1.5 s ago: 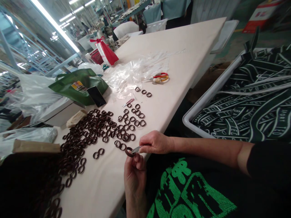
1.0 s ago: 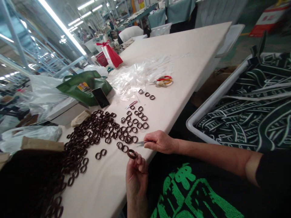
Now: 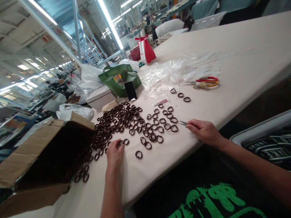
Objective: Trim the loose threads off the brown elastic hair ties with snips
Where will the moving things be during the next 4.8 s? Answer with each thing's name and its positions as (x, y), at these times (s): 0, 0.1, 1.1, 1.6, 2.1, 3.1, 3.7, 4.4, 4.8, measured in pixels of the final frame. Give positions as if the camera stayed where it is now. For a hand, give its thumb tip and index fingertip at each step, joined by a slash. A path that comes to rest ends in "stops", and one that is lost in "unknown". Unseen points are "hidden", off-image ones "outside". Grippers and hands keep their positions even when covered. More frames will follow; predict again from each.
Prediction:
pink-handled thread snips: (186, 124) (185, 124) (151, 149) (154, 151) (156, 151) (201, 106) (200, 108) (201, 108) (204, 105)
brown elastic hair tie: (121, 143) (120, 144) (144, 155) (146, 155) (149, 155) (134, 158) stops
brown elastic hair tie: hidden hidden hidden hidden hidden hidden hidden (123, 124) (138, 119)
left hand: (123, 145)/(121, 141) (123, 145)/(120, 142) (148, 156)/(133, 142) (149, 157)/(139, 144) (150, 156)/(138, 144) (138, 137)/(136, 131) (128, 130)/(127, 127) (125, 125)/(124, 125) (136, 115)/(135, 119)
right hand: (186, 125)/(188, 129) (185, 126)/(187, 130) (150, 153)/(159, 150) (153, 153)/(160, 155) (156, 151)/(163, 153) (201, 107)/(202, 111) (201, 108)/(201, 111) (201, 109)/(201, 111) (204, 104)/(202, 110)

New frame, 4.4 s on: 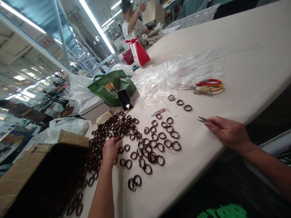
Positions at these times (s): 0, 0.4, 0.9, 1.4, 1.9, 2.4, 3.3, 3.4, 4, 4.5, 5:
pink-handled thread snips: (205, 121) (209, 117) (189, 119) (179, 133) (174, 134) (173, 133) (177, 135) (178, 132) (182, 128) (209, 113) (210, 112)
brown elastic hair tie: (117, 140) (133, 138) (154, 134) (165, 137) (166, 138) (166, 137) (170, 138) (169, 138) (160, 139) (125, 165) hidden
left hand: (120, 141)/(119, 141) (130, 135)/(130, 136) (154, 134)/(152, 135) (168, 139)/(165, 142) (170, 138)/(167, 142) (170, 139)/(168, 142) (173, 141)/(171, 144) (171, 141)/(169, 144) (166, 145)/(155, 139) (128, 165)/(124, 162) (134, 149)/(140, 145)
right hand: (206, 123)/(206, 123) (209, 118)/(207, 123) (195, 116)/(186, 129) (183, 138)/(184, 136) (173, 138)/(183, 133) (173, 137)/(179, 133) (176, 136)/(183, 132) (178, 134)/(186, 130) (181, 133)/(189, 131) (208, 114)/(211, 117) (209, 113)/(211, 114)

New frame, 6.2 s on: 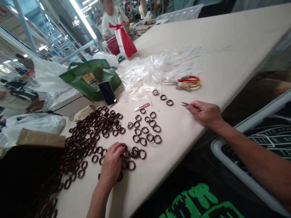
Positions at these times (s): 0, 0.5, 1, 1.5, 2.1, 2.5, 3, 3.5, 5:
pink-handled thread snips: (189, 105) (190, 105) (190, 105) (187, 110) (153, 140) (152, 140) (153, 142) (159, 136) (145, 137)
brown elastic hair tie: hidden hidden (140, 147) (137, 145) (140, 147) (143, 147) (148, 146) (145, 149) (146, 144)
left hand: (117, 155)/(126, 150) (142, 148)/(142, 138) (136, 154)/(133, 145) (138, 148)/(136, 144) (139, 150)/(138, 145) (142, 149)/(142, 147) (146, 149)/(146, 147) (143, 151)/(143, 153) (144, 147)/(140, 143)
right hand: (187, 107)/(189, 108) (188, 106)/(189, 108) (188, 107)/(189, 108) (185, 111)/(186, 114) (153, 147)/(160, 138) (152, 146)/(160, 137) (154, 148)/(159, 140) (158, 139)/(165, 134) (147, 141)/(144, 139)

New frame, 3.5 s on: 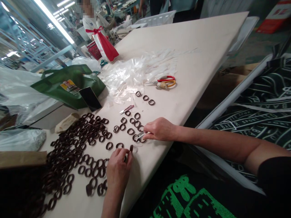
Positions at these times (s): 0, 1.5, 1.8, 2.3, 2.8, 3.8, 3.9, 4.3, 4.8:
pink-handled thread snips: (142, 135) (127, 138) (126, 146) (135, 137) (136, 149) (142, 152) (142, 152) (139, 150) (135, 145)
brown elastic hair tie: (131, 150) (129, 145) (127, 149) (125, 152) (130, 152) (138, 158) (138, 158) (132, 154) (129, 154)
left hand: (130, 152)/(130, 154) (127, 149)/(124, 146) (123, 148)/(122, 145) (123, 154)/(120, 148) (133, 157)/(125, 149) (139, 160)/(138, 154) (140, 161)/(138, 154) (133, 156)/(129, 155) (128, 156)/(130, 153)
right hand: (142, 139)/(148, 132) (129, 142)/(127, 140) (128, 145)/(126, 144) (133, 141)/(138, 140) (134, 156)/(142, 145) (140, 158)/(147, 150) (140, 158)/(148, 150) (137, 159)/(140, 152) (131, 152)/(133, 151)

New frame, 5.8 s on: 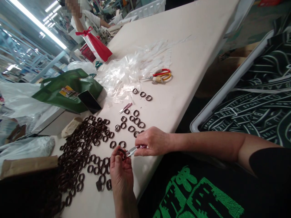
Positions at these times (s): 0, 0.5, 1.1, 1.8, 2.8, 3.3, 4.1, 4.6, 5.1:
pink-handled thread snips: (135, 149) (134, 151) (136, 153) (134, 148) (130, 148) (133, 151) (140, 155) (141, 159) (143, 153)
brown elastic hair tie: (123, 154) (122, 155) (127, 155) (123, 156) (127, 156) (133, 163) (136, 166) stops
left hand: (118, 153)/(118, 148) (121, 156)/(116, 148) (129, 156)/(118, 149) (119, 162)/(114, 157) (131, 161)/(117, 152) (129, 163)/(124, 155) (129, 166)/(126, 156) (133, 166)/(129, 154) (132, 165)/(128, 153)
right hand: (134, 155)/(140, 149) (132, 158)/(139, 148) (132, 158)/(142, 150) (133, 155)/(141, 146) (127, 157)/(133, 152) (131, 161)/(132, 158) (140, 160)/(146, 160) (141, 165)/(146, 163) (143, 159)/(147, 158)

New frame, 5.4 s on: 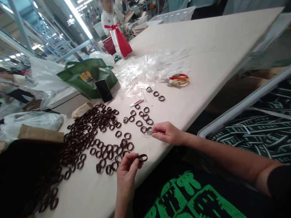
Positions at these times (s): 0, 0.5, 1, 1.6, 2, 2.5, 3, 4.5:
pink-handled thread snips: (153, 132) (173, 108) (174, 103) (173, 105) (168, 111) (154, 118) (145, 120) (149, 131)
brown elastic hair tie: (142, 158) (115, 163) hidden hidden hidden hidden hidden hidden
brown elastic hair tie: (150, 122) (150, 122) (150, 122) (150, 119) (141, 120) (142, 128) (144, 131) (140, 133)
left hand: (137, 159)/(136, 155) (115, 169)/(114, 165) (97, 156)/(100, 150) (147, 123)/(149, 123) (143, 125)/(140, 126) (146, 133)/(142, 136) (143, 135)/(139, 135) (141, 135)/(138, 138)
right hand: (152, 136)/(156, 138) (169, 112)/(172, 113) (172, 105)/(174, 108) (171, 107)/(173, 108) (167, 113)/(169, 115) (151, 124)/(155, 125) (142, 127)/(145, 127) (149, 134)/(158, 133)

